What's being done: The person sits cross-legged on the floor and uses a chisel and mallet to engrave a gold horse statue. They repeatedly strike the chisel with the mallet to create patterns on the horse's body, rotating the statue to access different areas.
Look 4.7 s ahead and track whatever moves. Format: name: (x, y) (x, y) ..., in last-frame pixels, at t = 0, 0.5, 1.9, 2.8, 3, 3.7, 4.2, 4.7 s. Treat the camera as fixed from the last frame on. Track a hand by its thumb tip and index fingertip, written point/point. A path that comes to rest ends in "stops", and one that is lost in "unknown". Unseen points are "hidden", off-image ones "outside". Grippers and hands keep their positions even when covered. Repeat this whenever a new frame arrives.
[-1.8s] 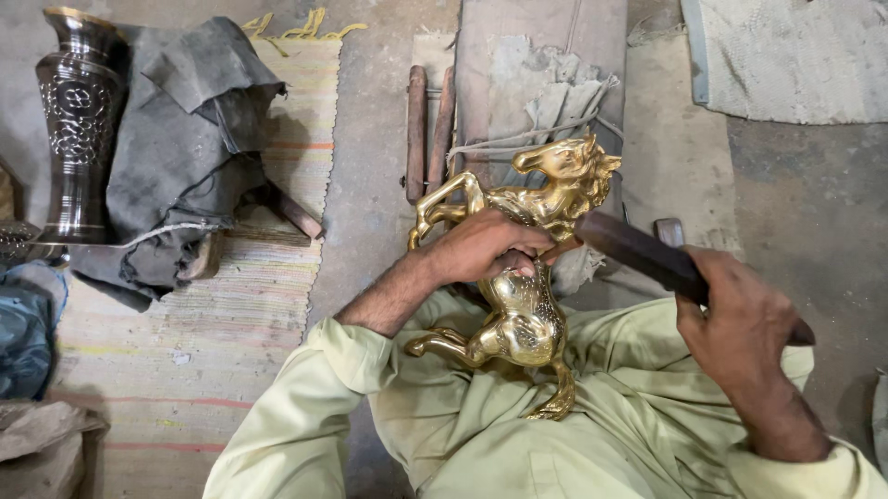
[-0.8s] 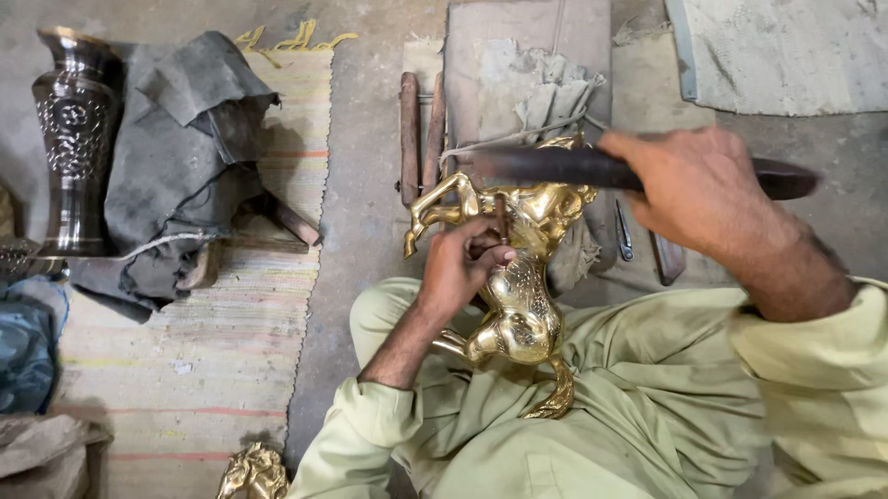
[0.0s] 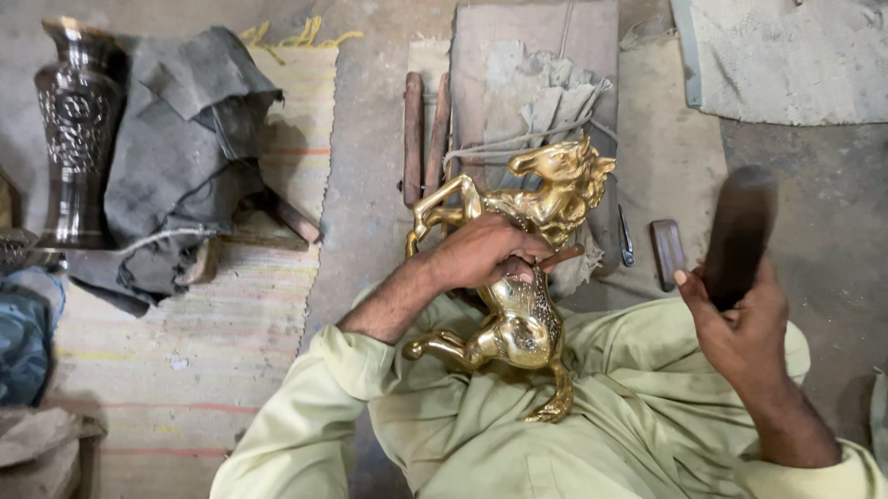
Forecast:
small metal chisel: (555, 259) (554, 260) (555, 258) (489, 231) (497, 233) (547, 244) (558, 264) (558, 263)
dark wooden mallet stick: (735, 256) (737, 272) (664, 303) (621, 238) (633, 201) (679, 246) (669, 305) (675, 295)
left hand: (530, 282)/(548, 263) (528, 283)/(545, 268) (531, 279)/(543, 260) (508, 254)/(493, 240) (511, 256)/(497, 235) (521, 268)/(543, 247) (526, 278)/(549, 261) (532, 287)/(546, 268)
right hand: (679, 285)/(698, 263) (683, 301)/(704, 285) (649, 312)/(670, 280) (608, 249)/(617, 212) (601, 208)/(594, 172) (679, 278)/(671, 236) (662, 322)/(680, 285) (649, 312)/(670, 278)

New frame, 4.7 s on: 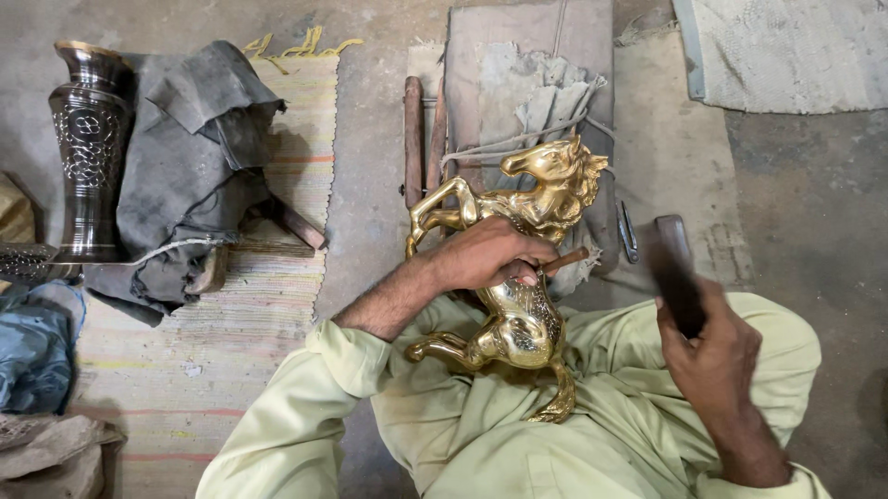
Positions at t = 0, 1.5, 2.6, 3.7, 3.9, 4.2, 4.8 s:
small metal chisel: (559, 262) (541, 242) (562, 261) (505, 236) (523, 245) (544, 250) (563, 278)
dark wooden mallet stick: (680, 291) (686, 258) (670, 298) (657, 227) (668, 212) (687, 258) (672, 319)
left hand: (534, 286)/(547, 267) (525, 271)/(536, 242) (538, 287)/(549, 265) (518, 264)/(505, 246) (526, 271)/(523, 242) (532, 274)/(542, 247) (529, 289)/(555, 275)
right hand: (654, 309)/(675, 274) (678, 272)/(670, 222) (638, 327)/(656, 309) (639, 249)/(651, 205) (669, 243)/(654, 194) (681, 280)/(675, 230) (667, 325)/(684, 298)

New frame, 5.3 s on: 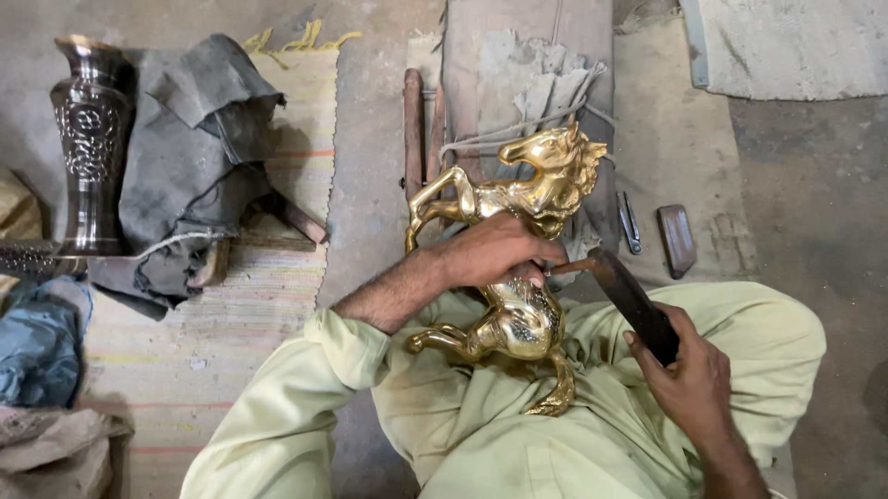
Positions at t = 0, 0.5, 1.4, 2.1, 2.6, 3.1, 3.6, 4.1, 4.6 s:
small metal chisel: (566, 268) (555, 249) (568, 268) (558, 237) (564, 244) (545, 238) (511, 223) (541, 233) (515, 210)
dark wooden mallet stick: (647, 319) (678, 318) (682, 301) (648, 302) (674, 279) (668, 243) (660, 198) (677, 212) (696, 242)
left hand: (540, 281)/(558, 259) (540, 273)/(544, 250) (541, 286)/(558, 263) (543, 264)/(550, 237) (539, 265)/(558, 242) (529, 258)/(536, 235) (522, 250)/(506, 234) (532, 258)/(536, 232) (519, 241)/(519, 216)
right hand: (628, 332)/(655, 302) (665, 335)/(673, 283) (678, 319)/(696, 276) (624, 323)/(643, 309) (669, 291)/(688, 252) (670, 271)/(668, 223) (647, 210)/(631, 168) (693, 244)/(680, 206) (687, 262)/(680, 218)

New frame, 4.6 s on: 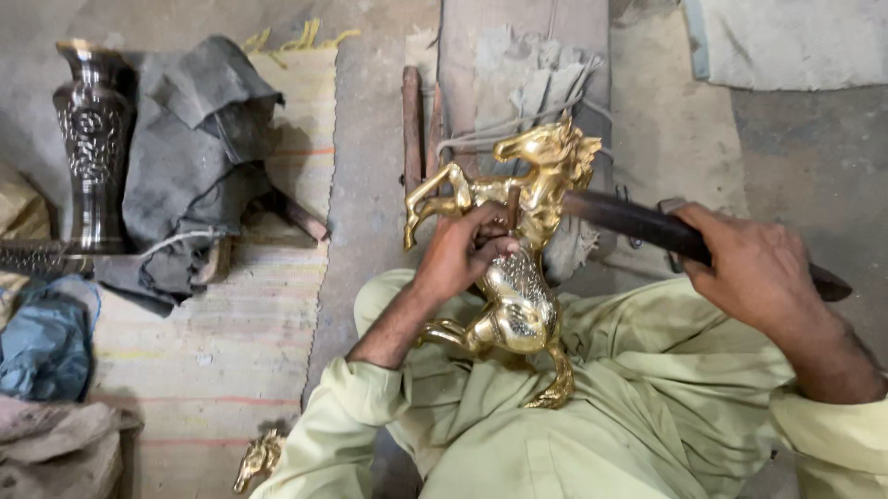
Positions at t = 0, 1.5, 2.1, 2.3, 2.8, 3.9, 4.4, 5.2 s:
gold horse statue: (516, 266) (516, 266) (516, 266) (516, 266) (512, 278) (462, 286) (576, 250) (546, 250)
small metal chisel: (512, 215) (513, 221) (402, 280) (409, 282) (457, 267) hidden hidden (465, 310)
dark wooden mallet stick: (697, 244) (683, 259) (636, 339) (616, 373) (576, 355) stops
left hand: (516, 246)/(516, 221) (510, 247)/(512, 222) (423, 301)/(418, 283) (421, 296)/(426, 288) (484, 276)/(471, 279) (465, 265)/(503, 253) (557, 218)/(619, 248) (484, 325)/(490, 329)
right hand: (687, 265)/(679, 219) (677, 273)/(667, 233) (619, 358)/(639, 336) (614, 360)/(623, 346) (533, 385)/(530, 376) (508, 472)/(483, 463) (507, 404)/(541, 339) (484, 409)/(517, 342)

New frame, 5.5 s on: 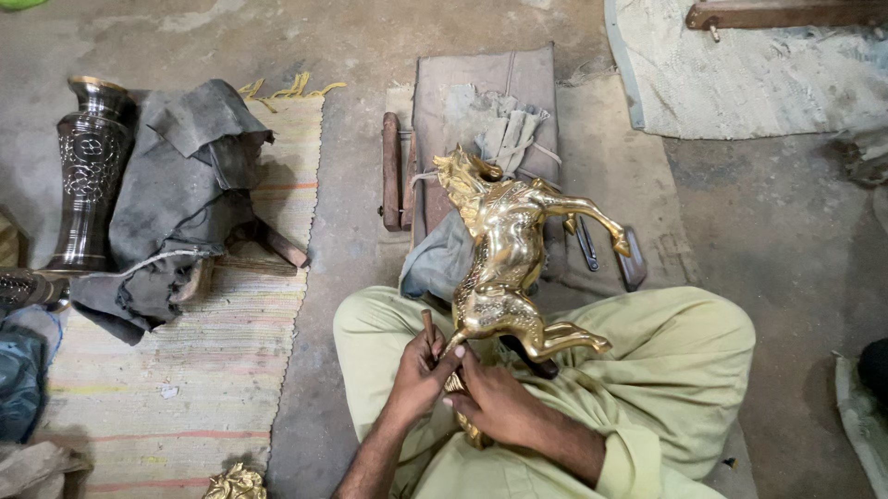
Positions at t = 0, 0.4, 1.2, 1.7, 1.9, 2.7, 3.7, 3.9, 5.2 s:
gold horse statue: (505, 261) (497, 278) stops
small metal chisel: (429, 330) (425, 348) (382, 333) (393, 316) (406, 316) (441, 291) (497, 250) (503, 248) (518, 251)
dark wooden mallet stick: (538, 363) (536, 352) (532, 336) (575, 328) (594, 325) (683, 308) (624, 261) (611, 236) (629, 260)
left hand: (459, 349)/(437, 356) (448, 363)/(437, 366) (387, 344)/(392, 345) (412, 327)/(402, 309) (422, 329)/(414, 308) (457, 312)/(451, 290) (505, 273)/(496, 253) (505, 269)/(500, 248) (515, 275)/(517, 250)
right hand: (439, 398)/(458, 344) (509, 367)/(517, 327) (528, 321)/(523, 307) (504, 345)/(501, 333) (527, 307)/(517, 298) (659, 298)/(659, 298) (612, 282)/(616, 256) (613, 251)/(601, 211) (620, 278)/(629, 249)

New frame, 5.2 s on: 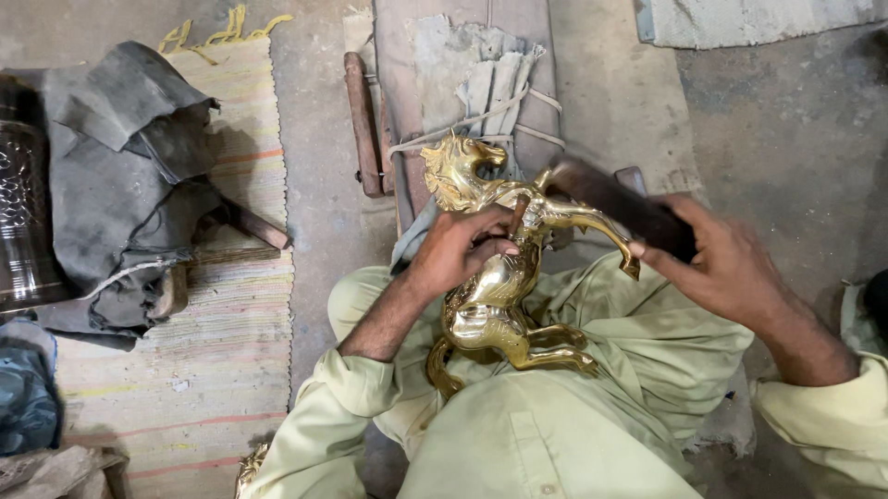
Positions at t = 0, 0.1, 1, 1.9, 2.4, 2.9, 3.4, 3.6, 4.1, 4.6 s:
small metal chisel: (516, 220) (520, 225) (536, 243) (511, 222) (485, 215) (476, 218) (475, 211) (488, 217) stops
dark wooden mallet stick: (649, 222) (664, 218) (672, 252) (641, 190) (595, 153) (600, 135) (605, 168) (608, 171) (587, 120) (623, 156)
left hand: (514, 250)/(515, 219) (514, 250)/(518, 225) (511, 263)/(531, 241) (489, 248)/(503, 225) (488, 243)/(484, 222) (485, 243)/(477, 231) (488, 237)/(481, 221) (496, 245)/(489, 216) (500, 248)/(483, 233) (502, 248)/(486, 231)
right hand: (639, 251)/(650, 209) (654, 239)/(667, 195) (678, 266)/(675, 228) (646, 211)/(633, 174) (608, 172)/(585, 144) (576, 144)/(552, 126) (598, 194)/(586, 166) (605, 190)/(587, 155) (593, 143)/(579, 108) (624, 175)/(602, 144)

